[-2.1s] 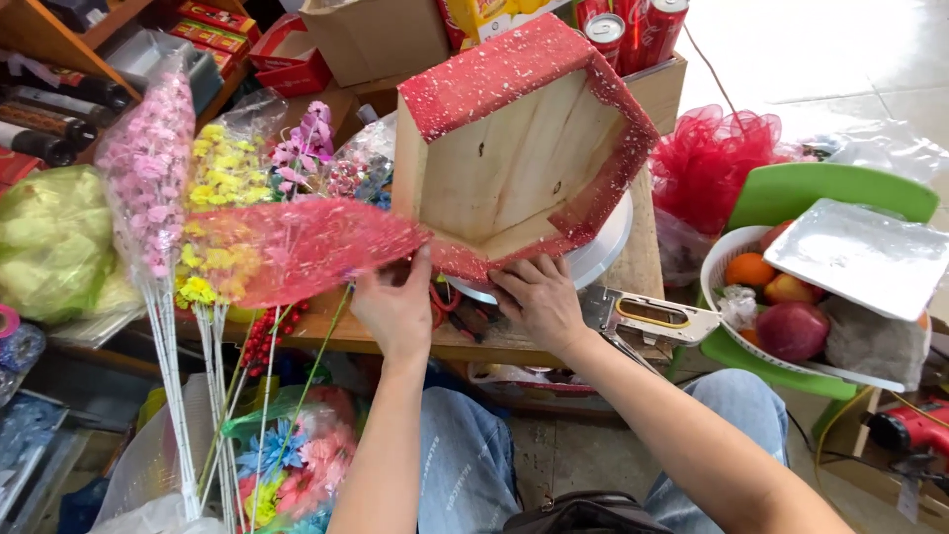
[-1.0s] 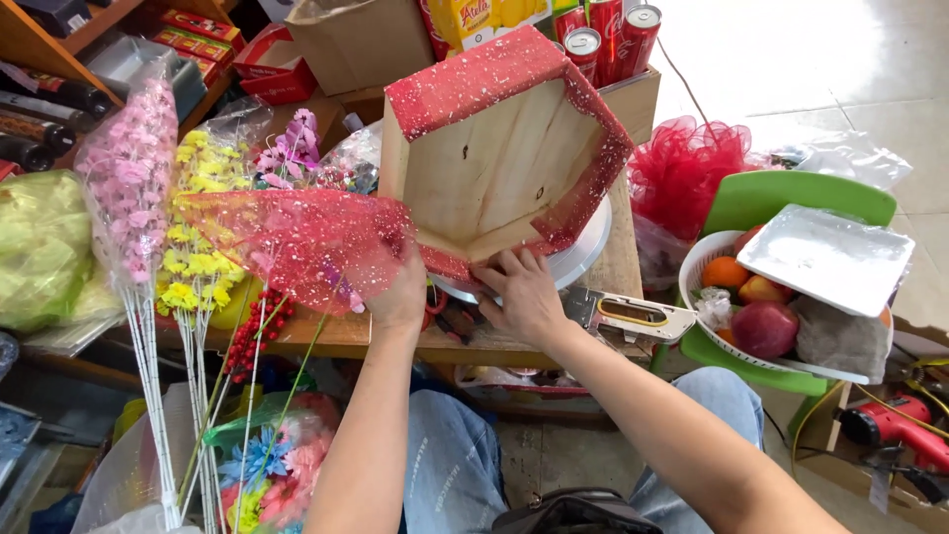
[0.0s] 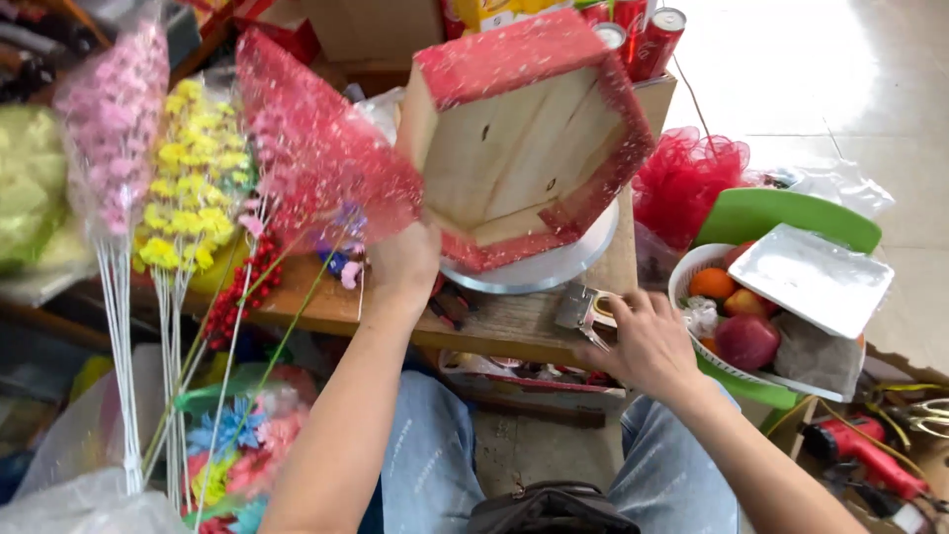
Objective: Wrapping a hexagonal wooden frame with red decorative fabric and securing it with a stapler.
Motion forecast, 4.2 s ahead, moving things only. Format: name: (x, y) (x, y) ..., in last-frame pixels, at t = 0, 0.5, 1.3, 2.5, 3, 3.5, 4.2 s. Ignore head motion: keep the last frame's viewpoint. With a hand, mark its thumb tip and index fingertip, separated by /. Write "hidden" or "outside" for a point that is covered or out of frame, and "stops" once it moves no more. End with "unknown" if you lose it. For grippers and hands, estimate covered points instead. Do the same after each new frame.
hexagonal wooden frame: (525, 145) (532, 159) (534, 129) (478, 153) (499, 154) (508, 156) (492, 159)
red speckled mesh fabric: (326, 156) (359, 174) (364, 176) (356, 280) (405, 300) (404, 305) (386, 304)
metal staple gun: (596, 314) (607, 349) (538, 283) (578, 312) (581, 288) (581, 273) (617, 313)
left hand: (406, 217)/(398, 209) (412, 216)/(403, 211) (414, 212)/(406, 210) (430, 254)/(431, 267) (471, 279)/(463, 269) (478, 288)/(471, 276) (459, 306)/(447, 300)
right hand: (580, 349)/(602, 297) (616, 395)/(614, 372) (498, 288)/(526, 276) (571, 311)/(581, 322) (565, 279)/(580, 280) (537, 262)/(566, 264) (592, 346)/(611, 311)

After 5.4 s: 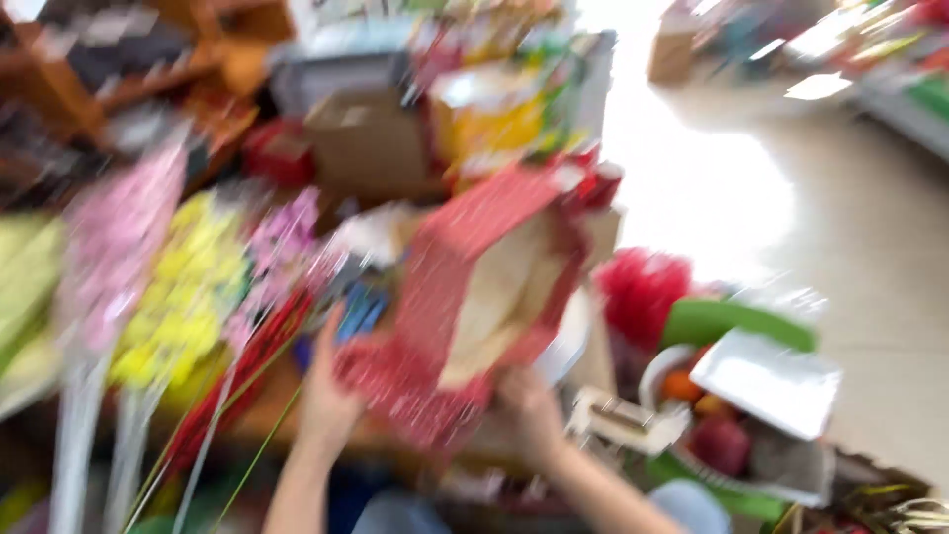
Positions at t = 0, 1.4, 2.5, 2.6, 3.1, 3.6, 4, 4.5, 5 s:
hexagonal wooden frame: (492, 282) (508, 273) (515, 271) (512, 274) (509, 274) (506, 280) (518, 281) (503, 275) (502, 275)
red speckled mesh fabric: (412, 389) (476, 409) (503, 381) (497, 377) (472, 374) (484, 377) (480, 376) (453, 370) (439, 367)
left hand: (385, 381)/(335, 307) (418, 395)/(408, 378) (440, 344)/(419, 337) (426, 339)/(417, 346) (461, 379)/(419, 340) (474, 370)/(429, 342) (491, 393)/(433, 344) (475, 378)/(403, 334) (454, 371)/(396, 331)
right hand: (483, 404)/(491, 398) (526, 409)/(506, 390) (548, 392)/(528, 372) (546, 390)/(523, 371) (520, 395)/(502, 371) (528, 377)/(513, 391) (517, 339)/(517, 373) (494, 333)/(483, 336) (495, 423)/(484, 383)

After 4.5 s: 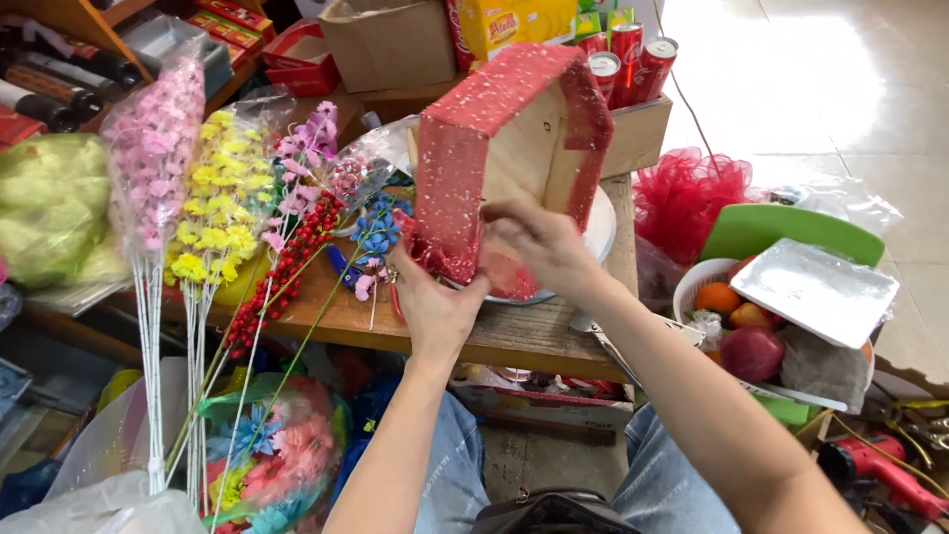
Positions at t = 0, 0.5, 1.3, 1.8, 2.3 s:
hexagonal wooden frame: (512, 163) (516, 167) (491, 177) stops
red speckled mesh fabric: (460, 264) (450, 264) (436, 262) stops
metal staple gun: (623, 338) (623, 338) (616, 341) (595, 282) (591, 268)
left hand: (484, 273)/(410, 229) (464, 267)/(404, 227) (443, 267)/(387, 222) (448, 266)/(391, 227) (453, 265)/(387, 221)
right hand: (499, 225)/(489, 229) (508, 319)/(497, 281) (625, 366)/(635, 353) (605, 284)/(620, 289) (582, 258)/(611, 264)

